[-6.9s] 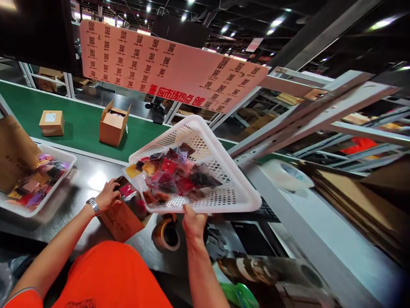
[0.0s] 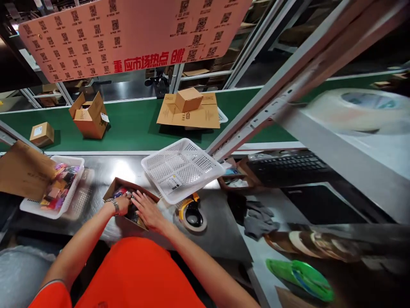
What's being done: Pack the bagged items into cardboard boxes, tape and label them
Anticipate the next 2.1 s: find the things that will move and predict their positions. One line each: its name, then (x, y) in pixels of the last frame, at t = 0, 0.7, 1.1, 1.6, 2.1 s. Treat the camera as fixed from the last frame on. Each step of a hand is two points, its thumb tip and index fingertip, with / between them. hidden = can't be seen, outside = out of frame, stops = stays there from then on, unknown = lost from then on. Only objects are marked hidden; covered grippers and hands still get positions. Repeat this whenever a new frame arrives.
left hand: (131, 209)/(137, 202) (131, 220)/(123, 200) (135, 206)/(125, 193) (133, 221)/(127, 190) (130, 212)/(135, 198)
right hand: (138, 211)/(130, 200) (122, 208)/(120, 201) (131, 198)/(125, 191) (131, 225)/(134, 198) (134, 221)/(134, 200)

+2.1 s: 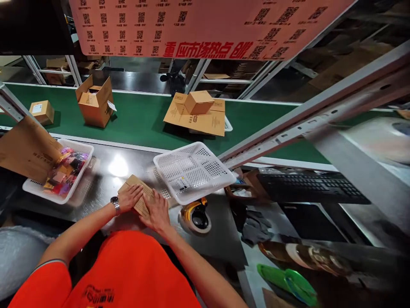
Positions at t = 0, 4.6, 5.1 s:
small cardboard box: (137, 198) (146, 213) (150, 212)
yellow tape dispenser: (196, 217) hidden (183, 234)
left hand: (137, 205)/(143, 192) (135, 189)/(129, 201) (131, 187)/(127, 200)

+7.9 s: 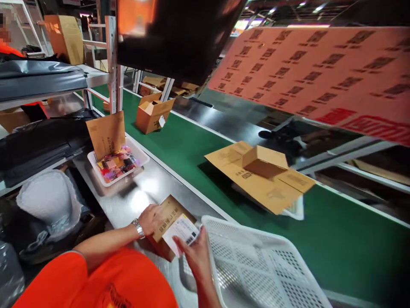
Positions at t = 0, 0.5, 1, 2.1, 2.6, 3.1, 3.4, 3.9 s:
white shipping label: hidden (159, 214) (166, 221) outside outside outside outside (174, 225)
left hand: (165, 220)/(163, 212) (162, 226)/(161, 227) (167, 232)/(163, 233) unknown

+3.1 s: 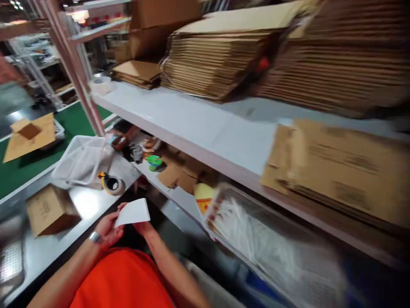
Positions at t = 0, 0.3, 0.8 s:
white shipping label: (133, 212) (103, 200) (53, 207)
left hand: (124, 213)/(125, 217) (93, 216)/(96, 219) (43, 227)/(46, 232)
right hand: (128, 208)/(127, 211) (94, 206)/(96, 207) (57, 208)/(60, 209)

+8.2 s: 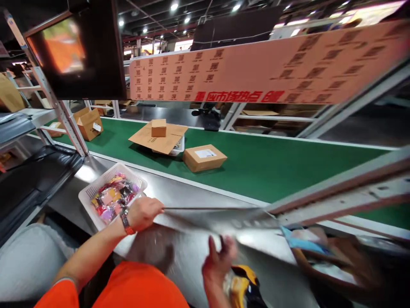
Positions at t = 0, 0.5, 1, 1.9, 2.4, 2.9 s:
folding brown cardboard carton: (215, 214) (188, 229) (170, 239) (184, 231) (179, 229) (181, 230)
white basket of colorful packets: (113, 196) (113, 196) (97, 184) (105, 184) (110, 183) (110, 183)
left hand: (162, 209)/(165, 210) (146, 208)/(148, 196) (126, 194)/(126, 191) (167, 221)/(170, 199) (158, 210)/(166, 198) (166, 231)/(161, 220)

